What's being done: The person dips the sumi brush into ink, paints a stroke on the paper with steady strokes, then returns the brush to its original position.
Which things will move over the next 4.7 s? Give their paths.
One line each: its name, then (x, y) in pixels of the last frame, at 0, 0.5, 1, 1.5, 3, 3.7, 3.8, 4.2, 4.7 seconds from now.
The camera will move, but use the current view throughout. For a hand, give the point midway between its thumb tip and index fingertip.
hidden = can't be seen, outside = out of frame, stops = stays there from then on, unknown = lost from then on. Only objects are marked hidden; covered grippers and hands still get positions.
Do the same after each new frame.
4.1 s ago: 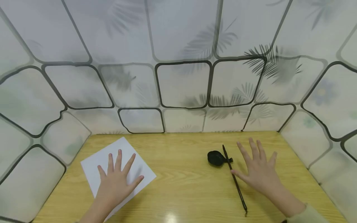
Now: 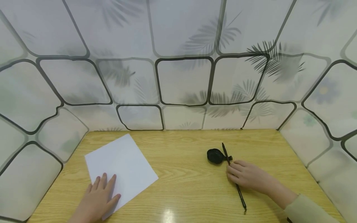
white sheet of paper: (120, 173) (128, 173) (135, 174) (141, 174) (148, 175) (154, 174) (155, 174) (160, 173) (165, 173)
dark sumi brush: (234, 176) (234, 176) (234, 176) (233, 176) (231, 172) (231, 167) (231, 167) (232, 163) (234, 160)
left hand: (118, 185) (125, 187) (130, 188) (135, 189) (140, 188) (146, 186) (147, 186) (151, 185) (157, 185)
right hand: (231, 173) (230, 173) (230, 174) (229, 175) (229, 170) (230, 164) (230, 163) (230, 159) (233, 153)

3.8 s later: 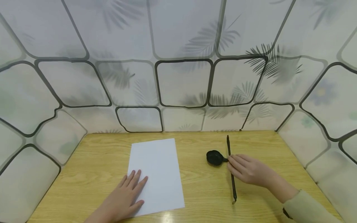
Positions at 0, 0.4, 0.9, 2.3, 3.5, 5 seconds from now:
white sheet of paper: (155, 176) (160, 175) (165, 175) hidden (179, 175) (180, 175)
dark sumi brush: (231, 168) (232, 164) (234, 162) (248, 156) (245, 148) (243, 147)
left hand: (147, 188) (151, 187) (156, 187) unknown
right hand: (230, 164) (230, 161) (233, 155) (239, 150) (239, 148) (236, 148)

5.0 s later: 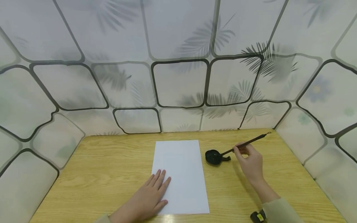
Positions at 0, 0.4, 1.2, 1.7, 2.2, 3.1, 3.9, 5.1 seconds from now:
dark sumi brush: (241, 146) (245, 145) (249, 146) (255, 146) (255, 145) (256, 145) stops
right hand: (234, 147) (238, 145) (244, 146) (249, 146) (248, 145) (248, 145) (250, 146) (251, 144)

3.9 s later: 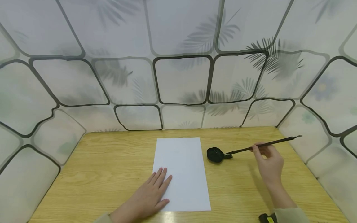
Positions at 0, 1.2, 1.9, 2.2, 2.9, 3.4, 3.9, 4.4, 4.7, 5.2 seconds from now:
dark sumi brush: (260, 146) (261, 143) (249, 139) (241, 138) (222, 139) (210, 143) (199, 145) (192, 148) (190, 150) (188, 151)
right hand: (253, 145) (254, 143) (242, 139) (235, 138) (217, 139) (204, 143) (193, 146) (186, 149) (185, 150) (182, 151)

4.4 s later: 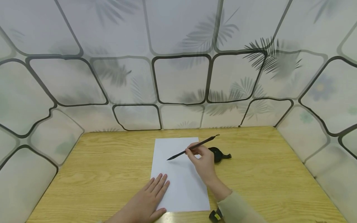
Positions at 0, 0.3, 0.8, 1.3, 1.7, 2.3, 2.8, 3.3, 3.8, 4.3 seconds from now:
dark sumi brush: (191, 148) (189, 150) (187, 150) (186, 151) (185, 151) (184, 151) (184, 152) (184, 152) (185, 151) (187, 151)

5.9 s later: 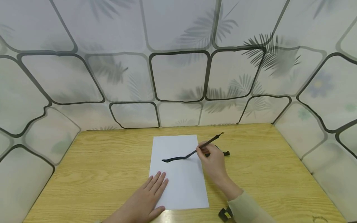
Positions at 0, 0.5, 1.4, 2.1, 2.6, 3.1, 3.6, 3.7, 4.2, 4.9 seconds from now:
dark sumi brush: (201, 147) (205, 147) (208, 148) (209, 148) (210, 148) (210, 148) (215, 147) (215, 147) (219, 145) (225, 145)
right hand: (197, 148) (200, 148) (203, 149) (204, 149) (205, 149) (204, 149) (207, 148) (207, 147) (210, 145) (216, 143)

